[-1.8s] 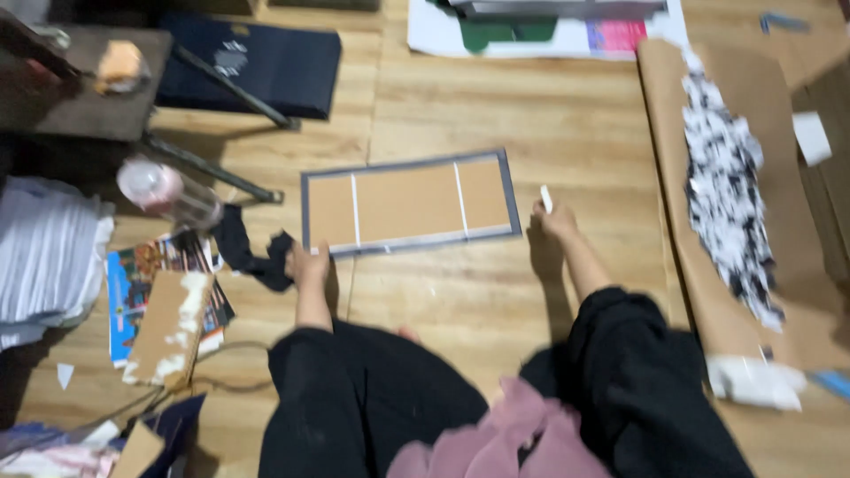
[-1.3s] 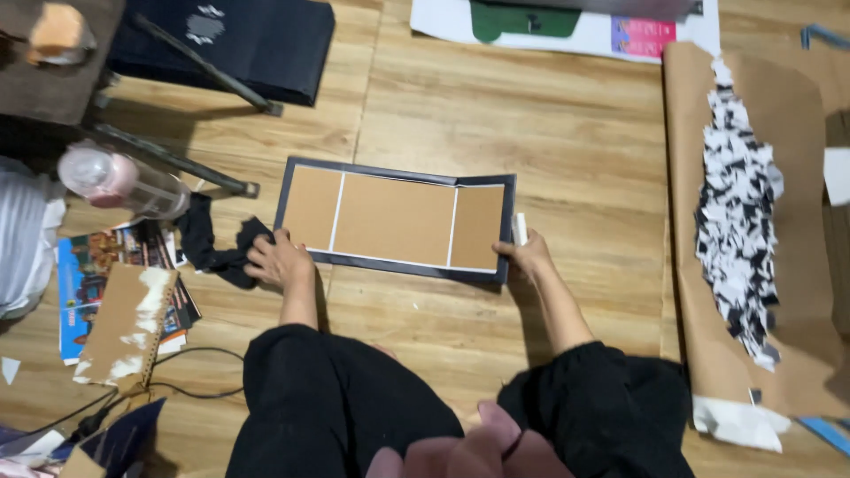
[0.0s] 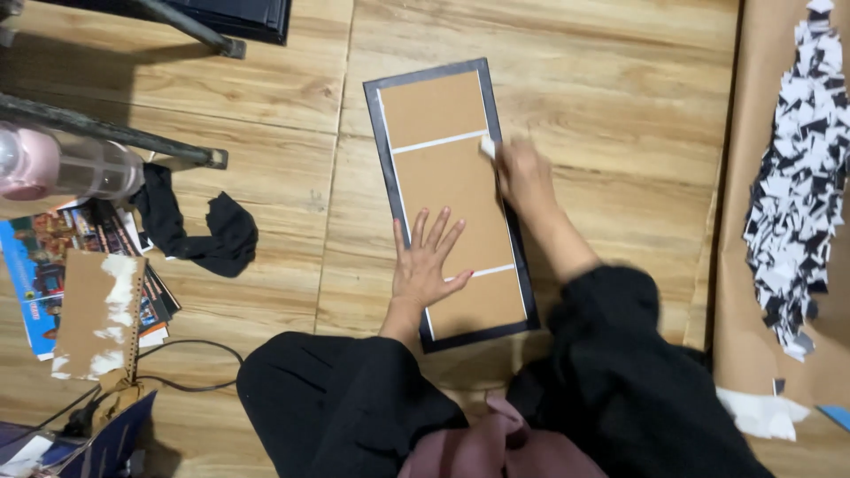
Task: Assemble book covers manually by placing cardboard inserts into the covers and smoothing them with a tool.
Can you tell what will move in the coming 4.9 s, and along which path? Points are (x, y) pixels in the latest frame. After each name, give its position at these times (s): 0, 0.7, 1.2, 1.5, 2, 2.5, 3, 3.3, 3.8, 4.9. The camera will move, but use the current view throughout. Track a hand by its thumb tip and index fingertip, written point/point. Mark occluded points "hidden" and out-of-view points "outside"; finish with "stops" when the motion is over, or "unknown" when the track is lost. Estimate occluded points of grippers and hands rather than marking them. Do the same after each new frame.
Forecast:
navy book cover with cardboard inserts: (449, 206) (451, 202) (457, 205) (478, 195) (479, 147) (509, 138) (540, 148) (557, 60) outside outside
flat white smoothing tool: (494, 153) (501, 182) (610, 289) (608, 298) stops
left hand: (470, 271)/(464, 220) (471, 272)/(465, 220) (441, 258)/(409, 243) (468, 255)/(449, 245) (380, 171)/(367, 159) (394, 145)/(366, 111) (407, 138)/(393, 125) (375, 60)/(373, 41) (175, 26)/(228, 50) (242, 17)/(236, 22)
right hand: (494, 165)/(503, 168) (505, 197)/(512, 196) (592, 310)/(633, 286) (523, 305)/(522, 305) (503, 269)/(543, 247) (537, 212)/(574, 176) (634, 210)/(664, 217) (658, 141)/(672, 129) (395, 5)/(365, 3) (454, 237)/(452, 221)

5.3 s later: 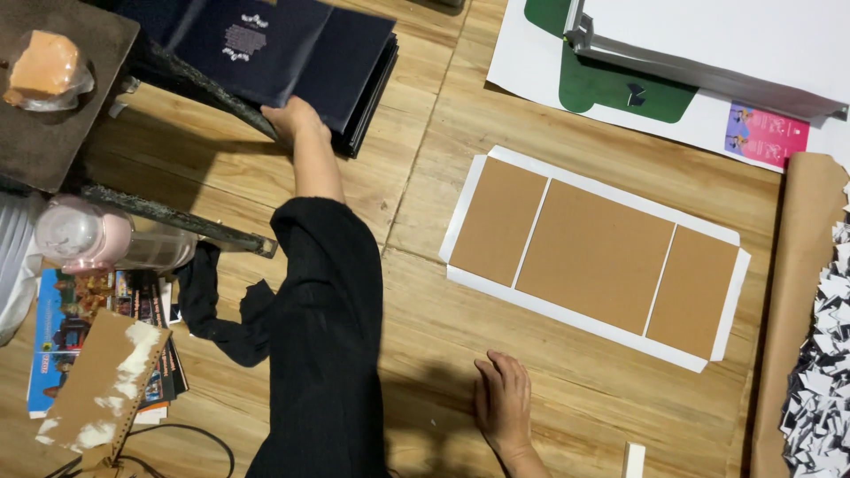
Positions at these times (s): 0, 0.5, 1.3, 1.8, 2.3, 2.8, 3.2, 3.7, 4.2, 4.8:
navy book cover with cardboard inserts and white flaps: (595, 258) (595, 258) (661, 382) outside outside outside (492, 462) (511, 409) (537, 432) (465, 415)
flat white smoothing tool: (634, 462) (634, 462) (634, 462) (634, 462) (634, 462) (634, 462) (552, 393) (521, 386) (524, 403) (522, 273)
left hand: (293, 104)/(265, 105) (396, 133)/(338, 101) (468, 278)/(446, 245) (462, 432)/(480, 369) (530, 380)/(548, 378) (497, 413)/(526, 374) (497, 400)/(524, 365) (463, 301)/(508, 281) (499, 329)/(501, 294) (506, 341)/(484, 282)
right hand: (483, 379)/(481, 363) (481, 382)/(480, 365) (565, 350)/(587, 336) (534, 429)/(580, 404) (523, 437)/(554, 416) (585, 447)/(607, 435) (544, 401)/(560, 387) (523, 389)/(524, 376) (525, 409)/(526, 394) (519, 290)/(523, 276)

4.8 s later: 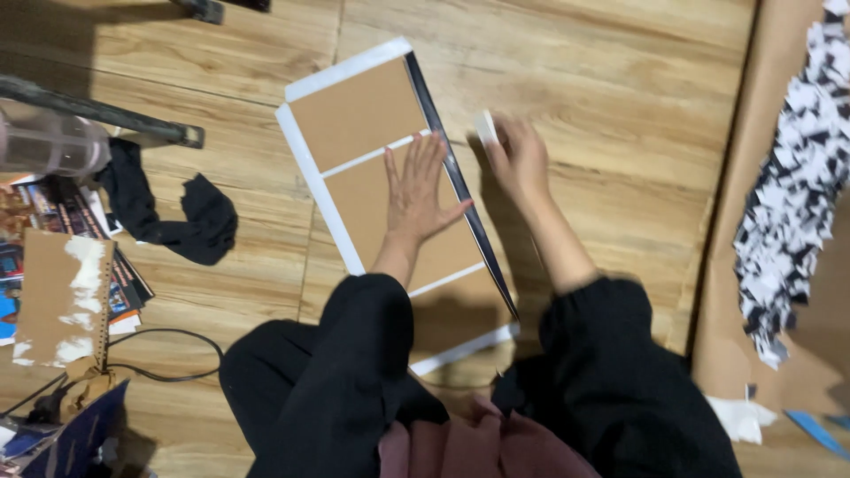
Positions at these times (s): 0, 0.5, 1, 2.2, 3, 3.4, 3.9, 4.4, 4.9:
flat white smoothing tool: (487, 130) (423, 101) (474, 210) (476, 240) (452, 176) (435, 87) (414, 64) (487, 266) (482, 237)
left hand: (476, 203)/(447, 143) (468, 205)/(442, 154) (465, 210)/(452, 152) (442, 182)/(457, 157) (432, 182)/(439, 141) (437, 185)/(445, 154) (433, 180)/(448, 164) (435, 182)/(454, 159) (455, 238)/(456, 204)
right hand: (484, 145)/(487, 129) (434, 108)/(436, 108) (481, 219)/(481, 219) (481, 256)/(485, 259) (459, 188)/(462, 185) (440, 98)/(449, 93) (438, 62)/(434, 61) (493, 272)/(493, 278) (499, 243)/(490, 241)

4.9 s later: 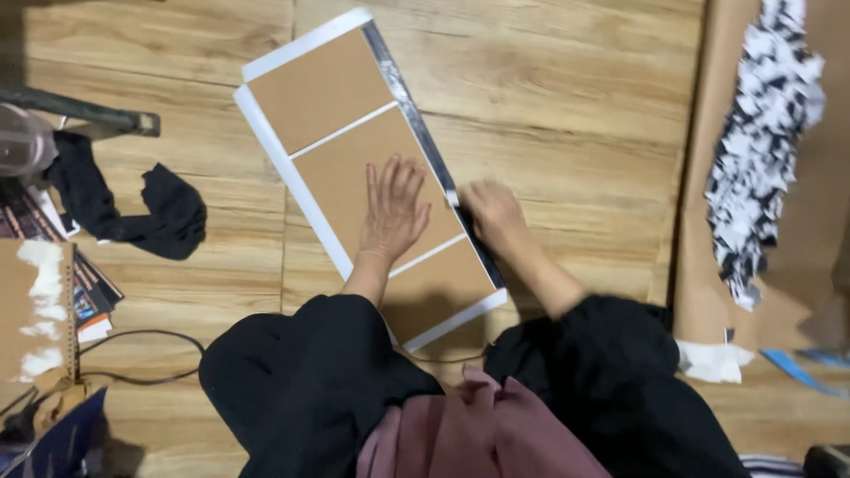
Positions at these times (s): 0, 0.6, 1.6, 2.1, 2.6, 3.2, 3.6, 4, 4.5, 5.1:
navy book cover with cardboard inserts and white flaps: (375, 186) (377, 195) (538, 142) (401, 165) (387, 164) (357, 186) (382, 204) (376, 206) (378, 205) (384, 206)
flat white smoothing tool: (454, 199) (432, 183) (660, 281) (660, 281) (662, 255) (450, 184) (504, 285) (408, 138) (420, 168) (378, 85)
left hand: (428, 204)/(425, 168) (434, 206)/(409, 155) (497, 55)/(479, 22) (455, 217)/(458, 151) (449, 229)/(472, 179) (432, 231)/(431, 171) (443, 240)/(453, 199) (443, 241)/(443, 210) (405, 171)/(419, 128) (407, 170)/(407, 149)
right hand: (471, 203)/(462, 203) (450, 187)/(443, 184) (643, 220)/(557, 193) (494, 247)/(508, 224) (629, 251)/(656, 253) (462, 189)/(456, 186) (499, 290)/(487, 279) (425, 145)/(427, 142) (433, 179)/(438, 183) (390, 96)/(396, 95)

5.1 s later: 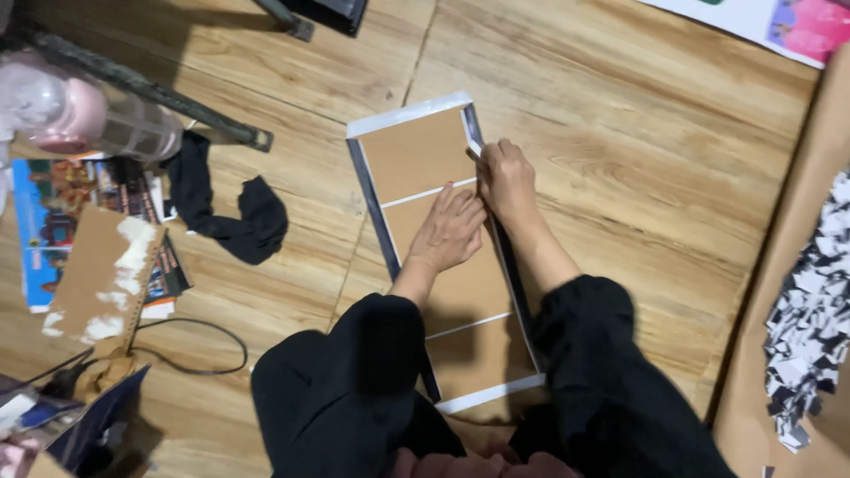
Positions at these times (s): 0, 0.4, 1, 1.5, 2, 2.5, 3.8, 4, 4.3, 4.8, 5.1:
navy book cover with cardboard inserts and white flaps: (449, 255) (449, 246) (449, 255) (449, 250) (446, 251) (447, 251) (454, 251) (444, 236) (408, 232) (414, 235) (422, 251)
flat white smoothing tool: (477, 150) (464, 127) (477, 174) (482, 125) (506, 276) (492, 196) (540, 371) (549, 339) (656, 317) (675, 341) (675, 341)
left hand: (479, 227)/(483, 208) (481, 227)/(486, 205) (478, 229)/(485, 209) (478, 226)/(487, 208) (477, 230)/(498, 203) (471, 227)/(482, 179) (494, 295)/(525, 275) (490, 270)/(514, 246) (476, 218)/(464, 181) (492, 320)/(542, 251) (507, 333)/(561, 262)
right hand: (481, 158)/(487, 159) (470, 139)/(476, 131) (483, 170)/(490, 163) (484, 140)/(495, 136) (511, 280)/(518, 284) (493, 212)/(503, 212) (550, 375)/(552, 379) (566, 351)/(563, 352) (636, 325)/(674, 318) (517, 304)/(545, 304) (525, 314)/(557, 302)

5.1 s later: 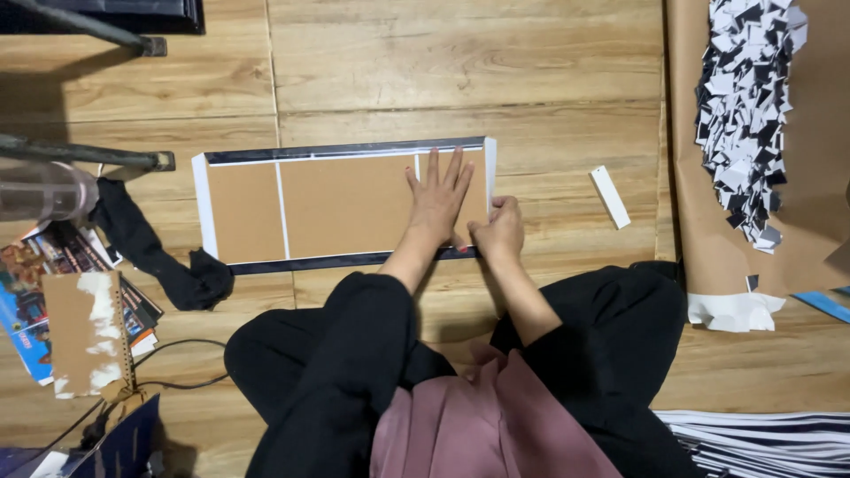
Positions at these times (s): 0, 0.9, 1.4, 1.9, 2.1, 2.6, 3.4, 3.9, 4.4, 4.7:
navy book cover with cardboard inserts and white flaps: (348, 206) (339, 229) (338, 231) (339, 231) (336, 235) (331, 228) (406, 154) (375, 224) stops
flat white smoothing tool: (610, 197) (479, 138) (481, 224) (481, 160) (459, 165) (531, 240) (561, 251) (579, 256) (579, 256) (551, 205)
left hand: (456, 250)/(474, 165) (467, 249)/(471, 189) (469, 248)/(468, 189) (468, 248)/(469, 170) (467, 248)/(460, 168) (455, 233)/(479, 204) (180, 27)/outside (465, 211)/(444, 169) (479, 207)/(512, 177) (481, 207)/(508, 178)
right hand: (469, 228)/(495, 206) (484, 153)/(483, 137) (493, 240)/(481, 226) (480, 174)/(479, 156) (462, 176)/(454, 165) (529, 251)/(542, 229) (653, 191)/(559, 169) (494, 204)/(508, 178) (517, 222)/(527, 203) (550, 212)/(555, 203)

